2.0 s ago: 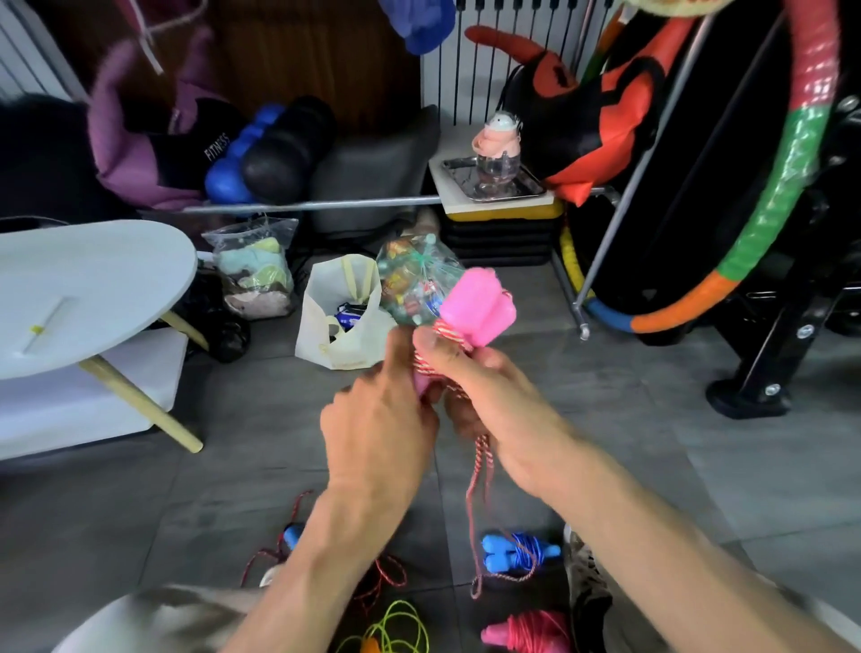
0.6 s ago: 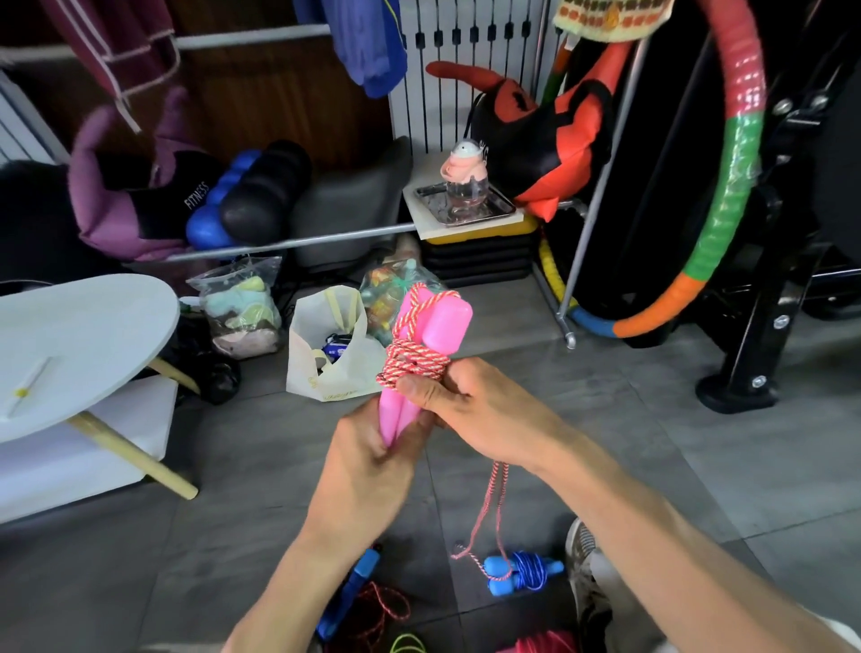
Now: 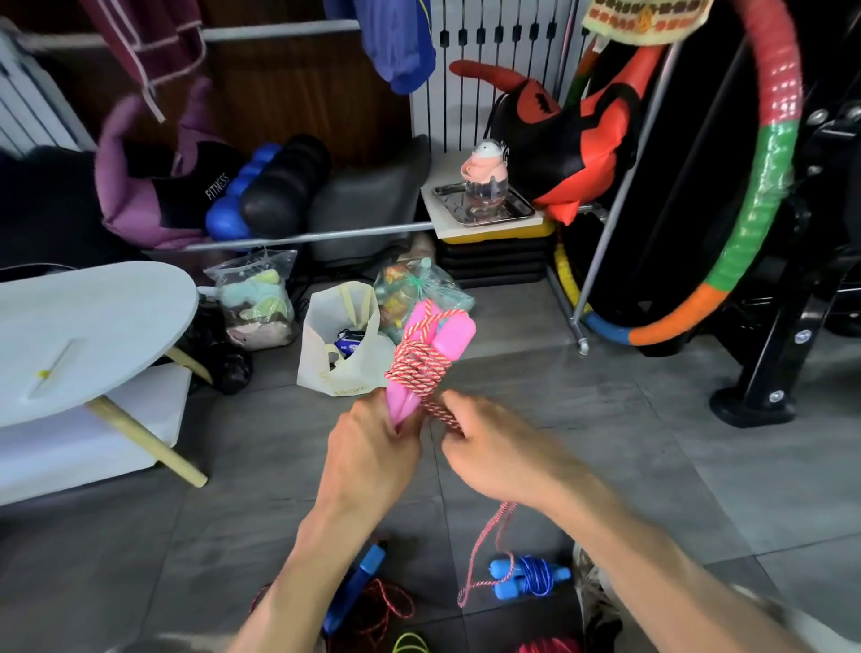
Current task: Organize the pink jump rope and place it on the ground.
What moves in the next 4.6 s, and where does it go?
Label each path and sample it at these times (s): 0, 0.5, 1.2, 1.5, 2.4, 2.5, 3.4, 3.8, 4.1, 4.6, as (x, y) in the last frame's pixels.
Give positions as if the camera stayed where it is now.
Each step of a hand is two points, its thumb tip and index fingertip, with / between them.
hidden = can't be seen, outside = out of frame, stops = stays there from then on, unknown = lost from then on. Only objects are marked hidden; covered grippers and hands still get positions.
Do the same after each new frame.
pink jump rope with red-and-white striped cord: (421, 364) (462, 454) (538, 465) (423, 351) (409, 358) (411, 359) (435, 358) (435, 369) (419, 347) (433, 370)
left hand: (413, 410)/(400, 422) (436, 465)/(423, 465) (486, 490)/(443, 494) (432, 411)/(400, 439) (440, 455)/(447, 451) (436, 453)/(442, 439) (439, 440)/(430, 357) (430, 435)/(416, 401) (397, 404)/(384, 360) (439, 444)/(418, 372)
right hand: (444, 431)/(442, 433) (456, 443)/(450, 441) (462, 427)/(473, 423) (435, 397)/(436, 411) (418, 396)/(416, 414) (419, 400)/(412, 412) (405, 392)/(393, 418) (415, 407)/(403, 432) (400, 380)/(448, 429) (408, 363)/(410, 420)

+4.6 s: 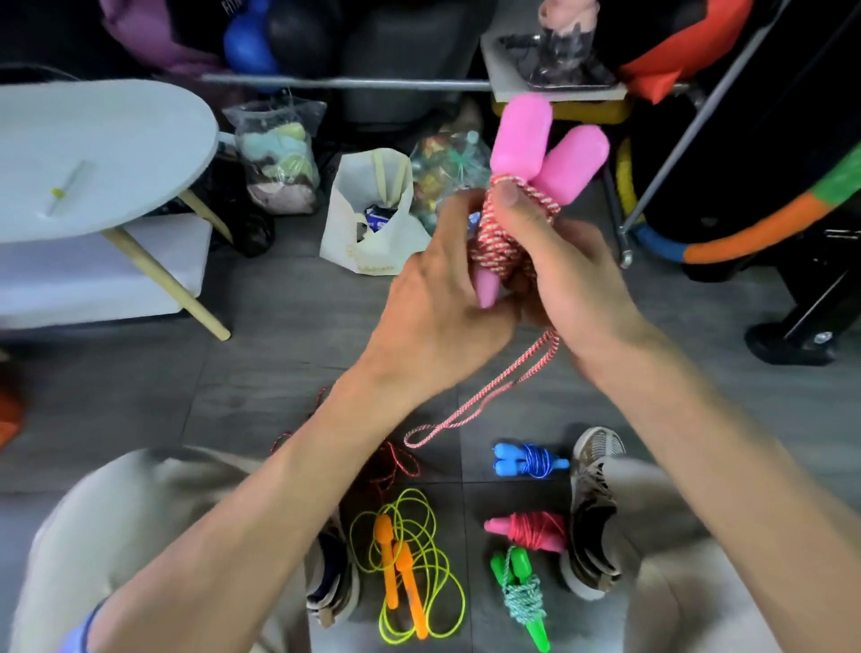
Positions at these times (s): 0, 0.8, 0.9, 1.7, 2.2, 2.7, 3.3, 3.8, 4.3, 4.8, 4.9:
pink jump rope with red-and-white striped cord: (518, 209) (522, 245) (525, 228) (530, 228) (528, 231) (528, 243) (518, 253) (503, 229) (498, 241) (511, 247) (517, 232)
left hand: (506, 302)/(492, 217) (479, 306)/(478, 232) (518, 317)/(508, 241) (476, 288)/(474, 231) (533, 314)/(524, 259) (470, 322)/(477, 238) (547, 338)/(543, 257) (487, 289)/(485, 251) (534, 333)/(529, 310) (476, 286)/(474, 220) (497, 273)/(495, 203)
right hand: (493, 192)/(484, 263) (491, 237)/(499, 302) (504, 238)/(503, 293) (505, 215)/(520, 287) (540, 213)/(543, 277) (523, 209)/(520, 269) (519, 240)/(497, 275) (508, 221)/(502, 268) (520, 223)/(493, 276) (489, 237)/(502, 284) (506, 236)/(523, 267)

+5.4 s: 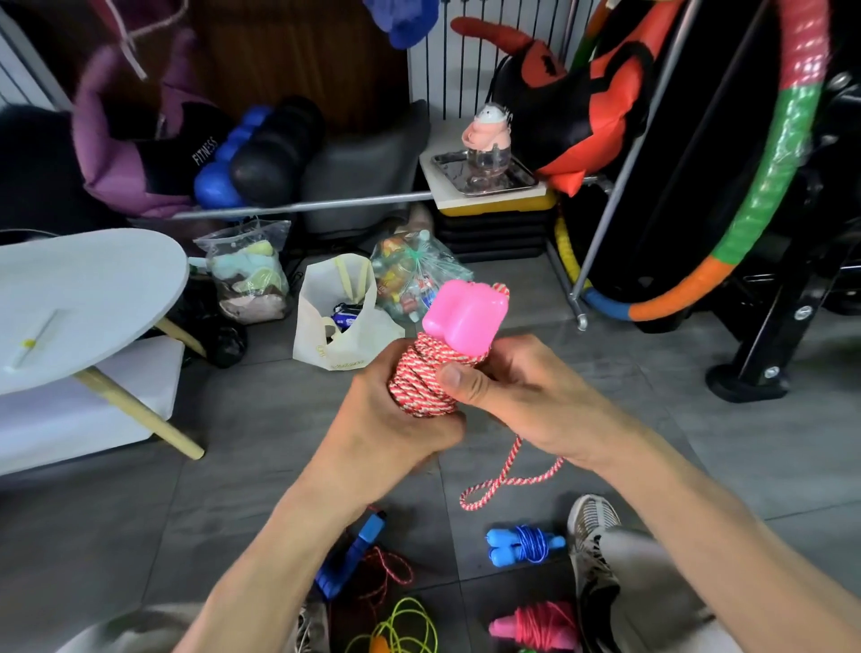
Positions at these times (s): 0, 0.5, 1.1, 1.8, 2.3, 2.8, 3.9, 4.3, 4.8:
pink jump rope with red-and-white striped cord: (441, 361) (441, 354) (425, 366) (421, 363) (459, 366) (432, 376) outside outside outside
left hand: (455, 419)/(448, 379) (422, 393)/(410, 343) (431, 416)/(418, 348) (435, 411)/(423, 374) (428, 417)/(424, 336) (419, 370)/(432, 349) outside outside outside
right hand: (440, 371)/(435, 389) (421, 356)/(438, 394) (438, 369)/(436, 381) (437, 365)/(451, 393) (441, 376)/(483, 398) (462, 349)/(466, 367) outside outside outside

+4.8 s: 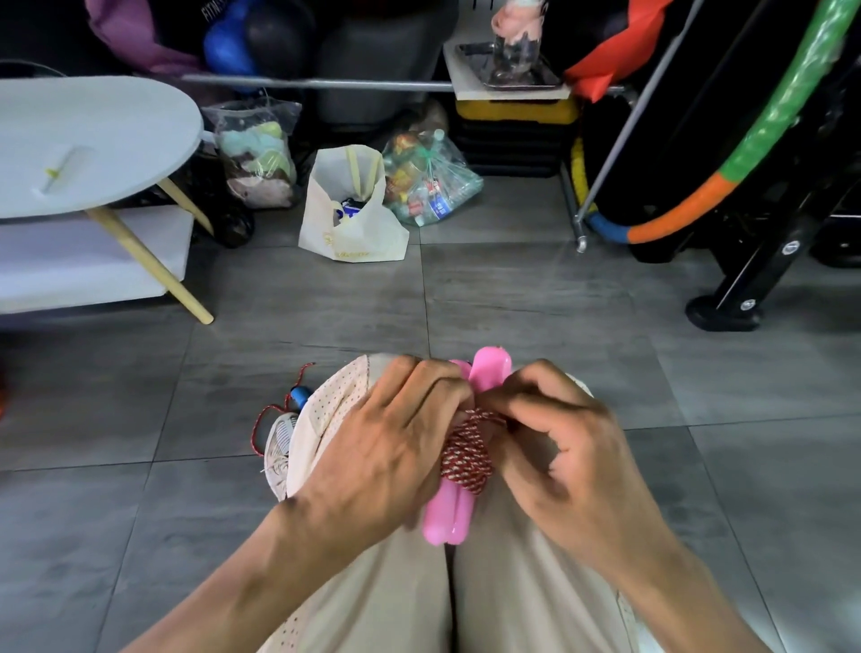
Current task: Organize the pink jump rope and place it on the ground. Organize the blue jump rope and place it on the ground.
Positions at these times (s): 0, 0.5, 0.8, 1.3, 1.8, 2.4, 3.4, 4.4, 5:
pink jump rope with red-and-white striped cord: (465, 448) (465, 452) (460, 453) (457, 454) (472, 445) (464, 456) (487, 403) (465, 356) (469, 432)
left hand: (455, 406)/(458, 403) (462, 402)/(466, 398) (471, 400)/(455, 393) (465, 416)/(472, 396) (489, 409)/(471, 375) (522, 436)/(477, 402) (497, 395)/(501, 350) (448, 324)/(460, 296) (373, 408)/(380, 403)
right hand: (485, 426)/(463, 412) (490, 416)/(480, 401) (493, 421)/(493, 418) (498, 418)/(496, 412) (504, 399)/(505, 405) (498, 433)/(499, 422) (511, 360)/(530, 380) (464, 358)/(469, 329) (459, 442)/(465, 421)

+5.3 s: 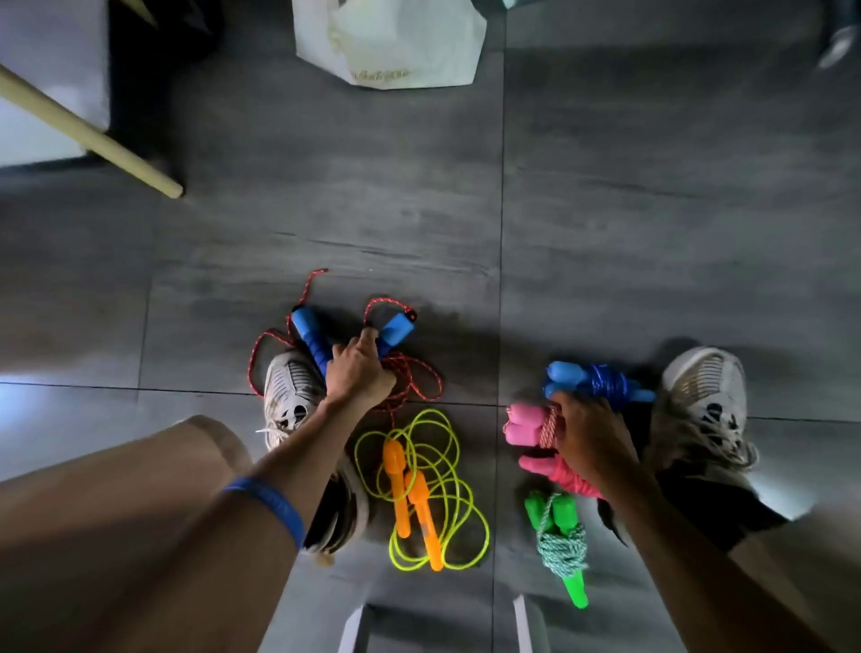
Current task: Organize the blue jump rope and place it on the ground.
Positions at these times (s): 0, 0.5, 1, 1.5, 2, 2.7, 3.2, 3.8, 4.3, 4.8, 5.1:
left hand: (381, 372)/(377, 338) (421, 298)/(407, 288) unknown
right hand: (545, 433)/(550, 398) (540, 385)/(547, 339) (363, 467)/(238, 351) unknown

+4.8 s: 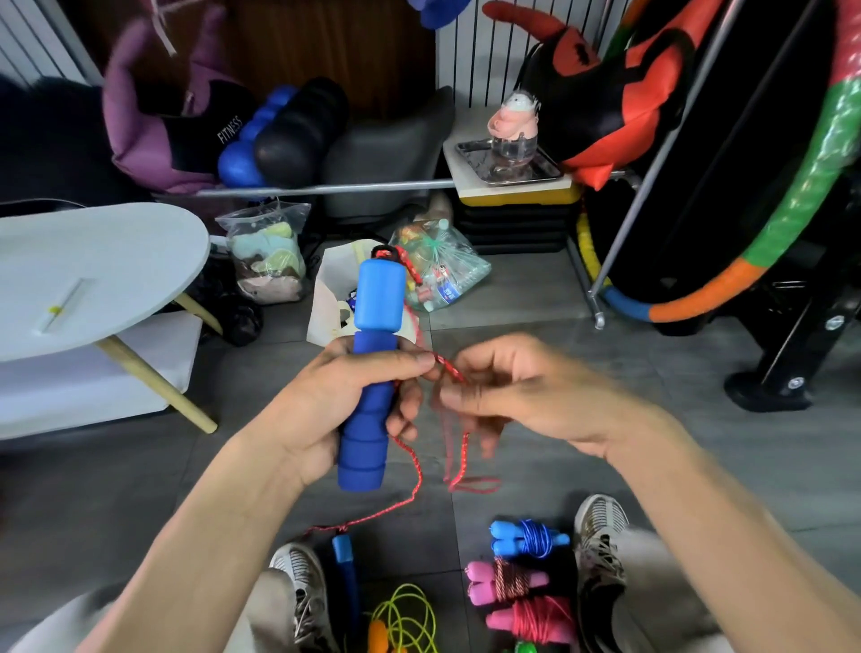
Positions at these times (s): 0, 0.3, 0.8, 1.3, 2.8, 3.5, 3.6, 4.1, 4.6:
blue foam-handled jump rope with red cord: (370, 373) (366, 385) (381, 397) (374, 387) (378, 386) (459, 398) (472, 399) (465, 389) (428, 353)
left hand: (444, 376)/(428, 376) (432, 387)/(418, 397) (450, 411)/(436, 410) (436, 380)/(420, 377) (399, 351)/(413, 357) (495, 449)/(505, 422) (500, 457)/(511, 427) (487, 436)/(502, 412) (456, 395)/(474, 379)
right hand: (439, 400)/(426, 395) (619, 259)/(604, 259) (468, 364)/(453, 363) (474, 357)/(448, 310) (452, 320)/(440, 314) (470, 314)/(441, 315) (480, 310)/(450, 308) (478, 294)/(460, 321) (463, 362)/(430, 325)

